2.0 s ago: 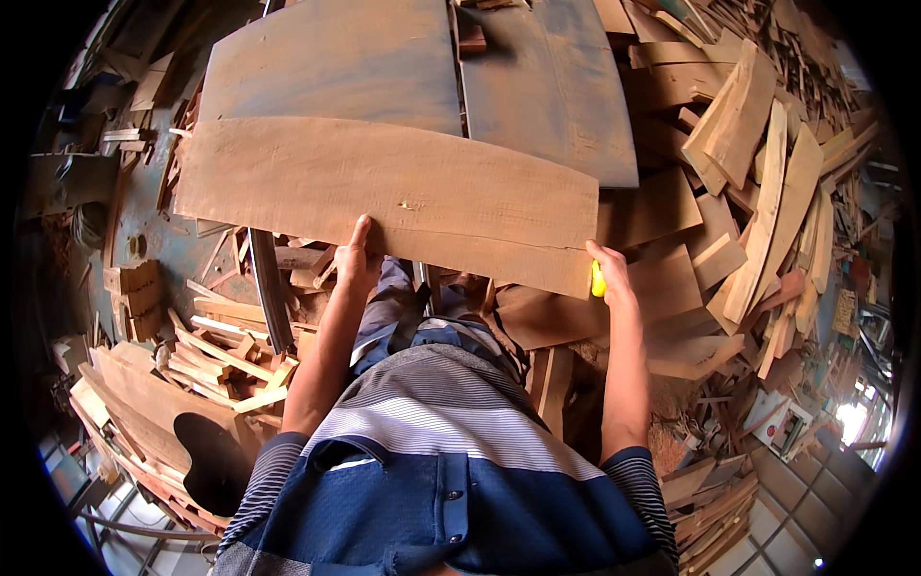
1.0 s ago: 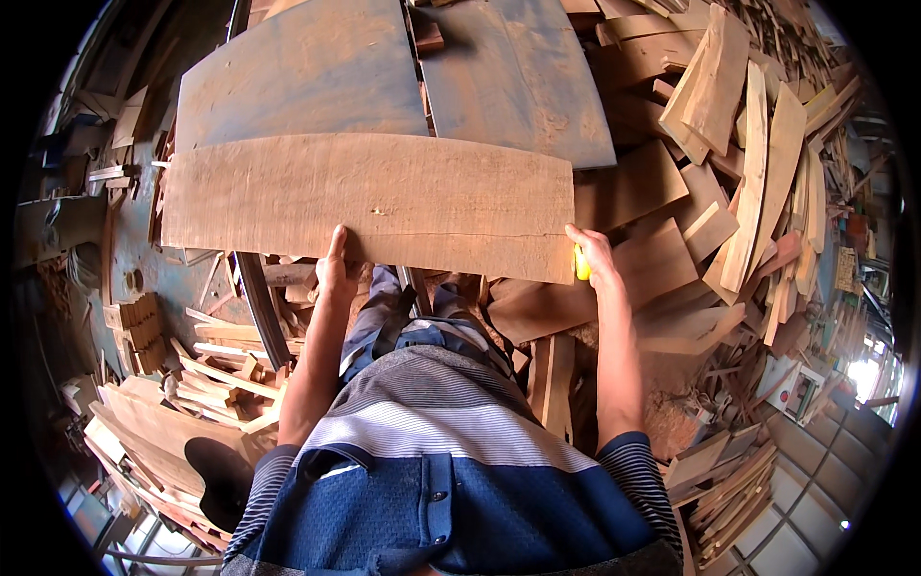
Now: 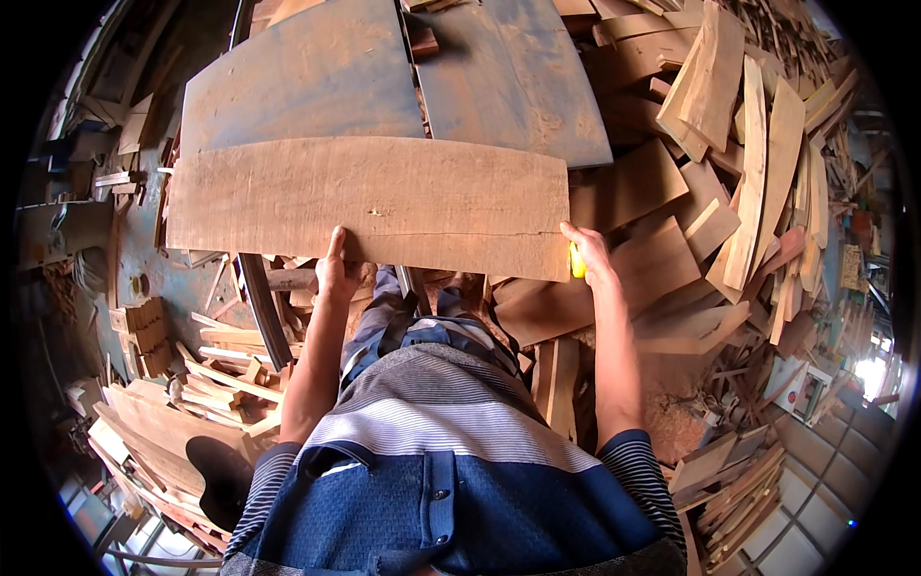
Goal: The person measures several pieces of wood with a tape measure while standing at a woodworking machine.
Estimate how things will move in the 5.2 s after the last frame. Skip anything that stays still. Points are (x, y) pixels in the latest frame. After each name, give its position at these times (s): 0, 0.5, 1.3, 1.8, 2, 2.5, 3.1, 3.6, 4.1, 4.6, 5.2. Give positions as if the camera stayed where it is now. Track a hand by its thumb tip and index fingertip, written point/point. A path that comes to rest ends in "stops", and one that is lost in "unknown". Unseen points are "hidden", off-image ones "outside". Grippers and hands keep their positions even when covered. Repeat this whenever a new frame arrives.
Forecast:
wide wooden plank with a crack: (367, 200) (369, 197) (357, 200) (350, 200) (345, 200) (302, 171) (300, 145) (302, 125) (316, 115) (312, 116) (307, 117)
yellow tape measure: (577, 261) (576, 261) (506, 336) (504, 318) (500, 311) (552, 249) (567, 194) (575, 165) (583, 155) stops
left hand: (340, 228)/(343, 231) (340, 225)/(341, 229) (348, 237)/(356, 238) (346, 233)/(352, 243) (345, 235)/(350, 240) (334, 163)/(345, 188) (347, 101)/(348, 138) (355, 76)/(350, 116) (360, 67)/(357, 102) stops
right hand: (562, 222)/(566, 240) (562, 221)/(561, 236) (508, 313)/(505, 308) (496, 294)/(494, 295) (500, 281)/(488, 280) (565, 194)/(537, 209) (571, 130)/(548, 158) (574, 105)/(553, 134) stops

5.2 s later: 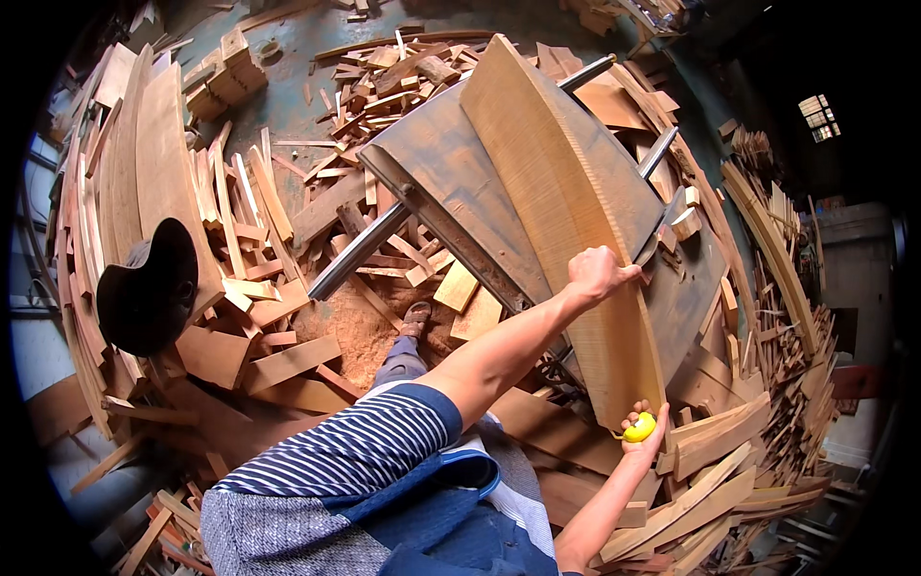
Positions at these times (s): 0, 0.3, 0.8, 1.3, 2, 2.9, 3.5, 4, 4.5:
wide wooden plank with a crack: (571, 225) (570, 227) (579, 249) (579, 250) (574, 236) (573, 238) (565, 218) stops

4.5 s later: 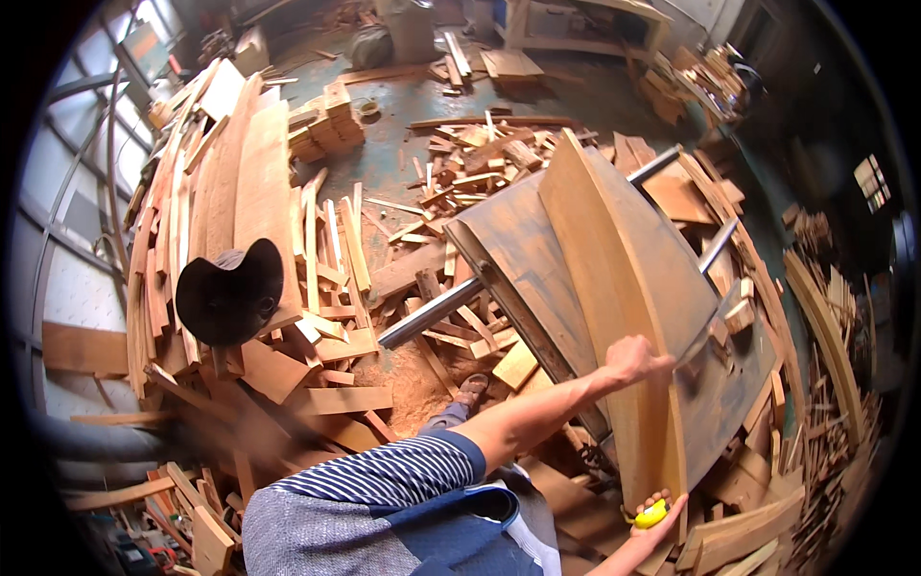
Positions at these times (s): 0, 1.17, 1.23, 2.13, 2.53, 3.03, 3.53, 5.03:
wide wooden plank with a crack: (619, 305) (614, 319) (616, 324) (590, 378) (578, 381) (587, 370) (594, 368) (614, 402)
yellow tape measure: (652, 514) (646, 513) (643, 518) (570, 534) (547, 528) (581, 502) (611, 512) (590, 481)
left hand: (673, 360)/(644, 364) (666, 362)/(638, 367) (665, 361)/(638, 368) (578, 377)/(554, 391) (543, 386)/(530, 399) (560, 396)/(553, 409) (601, 421)/(589, 441) (489, 270)/(487, 241)
right hand: (689, 494)/(667, 493) (682, 500)/(661, 496) (682, 501)/(660, 497) (605, 520)/(591, 512) (573, 515)/(569, 513) (608, 487)/(603, 484) (636, 500)/(629, 499) (619, 469)/(613, 470)

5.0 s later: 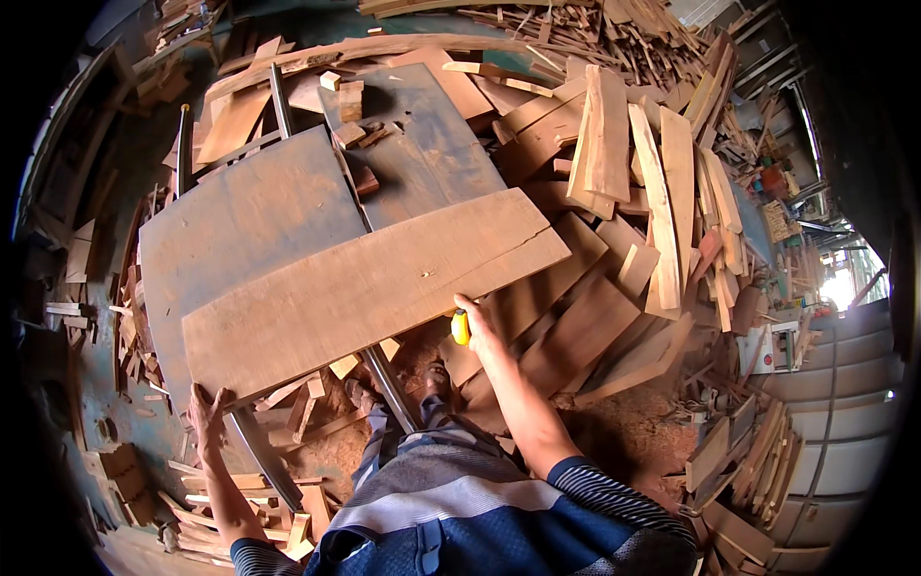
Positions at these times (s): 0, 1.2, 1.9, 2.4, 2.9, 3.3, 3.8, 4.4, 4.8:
wide wooden plank with a crack: (377, 288) (397, 333) (377, 316) (376, 293) (375, 303) (379, 307) (400, 317) (410, 333) (423, 339)
yellow tape measure: (460, 327) (488, 378) (489, 333) (503, 310) (507, 313) (512, 316) (512, 336) (516, 354) (515, 368)
left hand: (225, 393)/(201, 384) (237, 434)/(216, 433) (227, 413)/(221, 422) (256, 381)/(236, 385) (271, 395)/(251, 400) (276, 406)/(252, 407) (276, 423)/(267, 431) (282, 440)/(276, 448) (285, 448)/(279, 456)
right hand: (455, 293)/(456, 297) (482, 345)/(483, 346) (485, 303)/(486, 303) (496, 282)/(493, 291) (500, 282)/(501, 297) (504, 287)/(503, 297) (509, 305)/(507, 312) (515, 323)/(511, 326) (518, 335)/(515, 337)

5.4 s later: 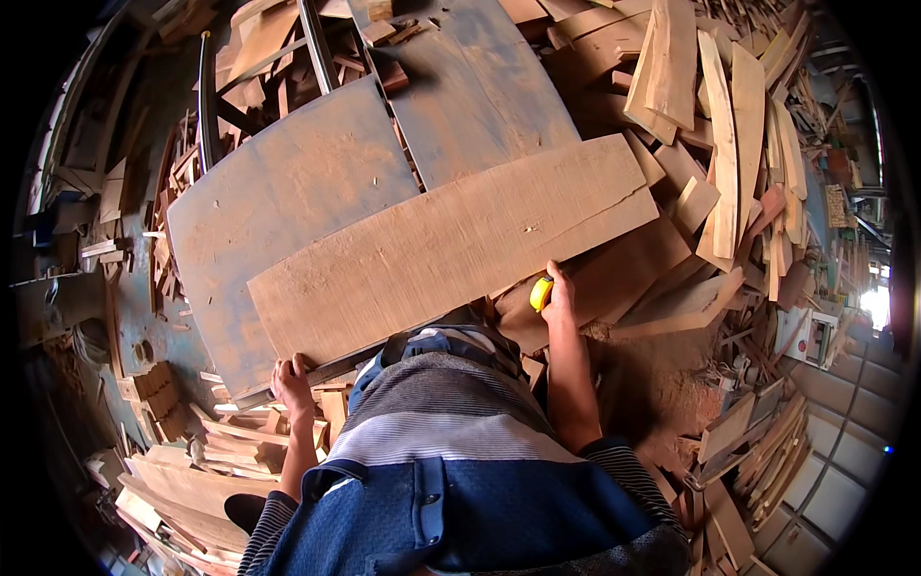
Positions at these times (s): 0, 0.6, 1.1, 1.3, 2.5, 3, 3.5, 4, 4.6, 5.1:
wide wooden plank with a crack: (453, 245) (450, 243) (453, 241) (451, 242) (450, 245) (455, 244) (444, 245) (438, 244) stops
yellow tape measure: (541, 292) (531, 303) (535, 297) (538, 293) (531, 293) (537, 294) (543, 291) (547, 284) (552, 285) (482, 330)
left hand: (297, 357)/(294, 367) (297, 356)/(296, 367) (296, 356)/(295, 367) (296, 356)/(294, 367) (296, 355)/(294, 366) (297, 354)/(295, 366) (301, 356)/(298, 366) (309, 352)/(294, 355) (393, 343)/(365, 316) (464, 314)/(467, 307)
right hand: (549, 261)/(549, 263) (539, 272)/(535, 275) (545, 266)/(539, 273) (550, 259)/(545, 269) (541, 259)/(538, 271) (545, 261)/(541, 267) (549, 257)/(544, 267) (550, 251)/(547, 263) (550, 255)/(544, 265) (447, 285)/(444, 272)

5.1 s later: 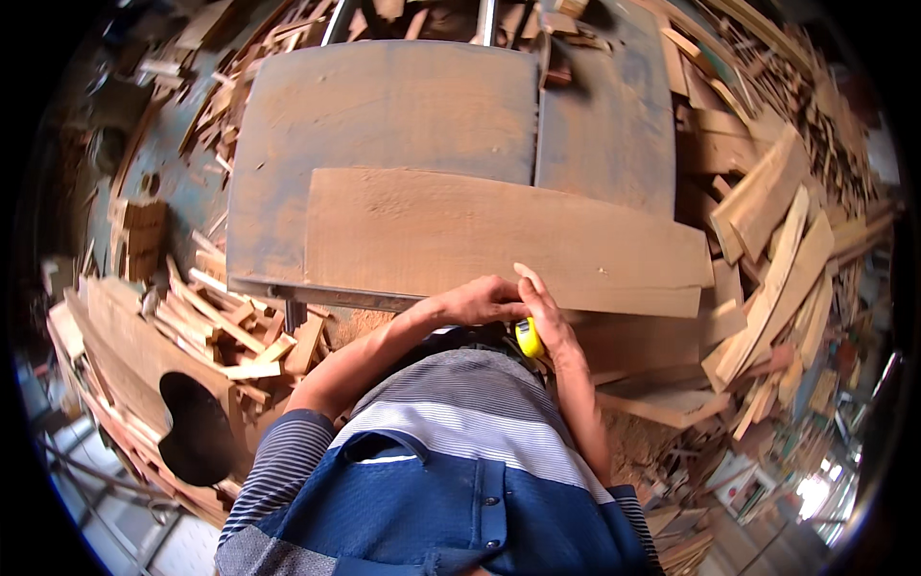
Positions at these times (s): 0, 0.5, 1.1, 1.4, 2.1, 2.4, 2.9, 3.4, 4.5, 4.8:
wide wooden plank with a crack: (511, 242) (517, 245) (517, 245) (517, 245) (517, 245) (517, 245) (517, 245) (517, 245) (519, 243) (528, 202)
yellow tape measure: (528, 337) (542, 367) (529, 352) (519, 350) (517, 348) (518, 347) (518, 347) (519, 348) (582, 331) (631, 321)
left hand: (527, 315)/(526, 309) (487, 246)/(485, 243) (445, 305)/(449, 259) stops
right hand: (525, 281)/(518, 267) (535, 338)/(525, 339) (540, 326)/(530, 328) (529, 327)/(520, 328) (526, 327)/(518, 327) (527, 327)/(518, 327) (527, 327)/(518, 328) (527, 326)/(518, 328) (602, 303)/(593, 304) (652, 289)/(637, 287)

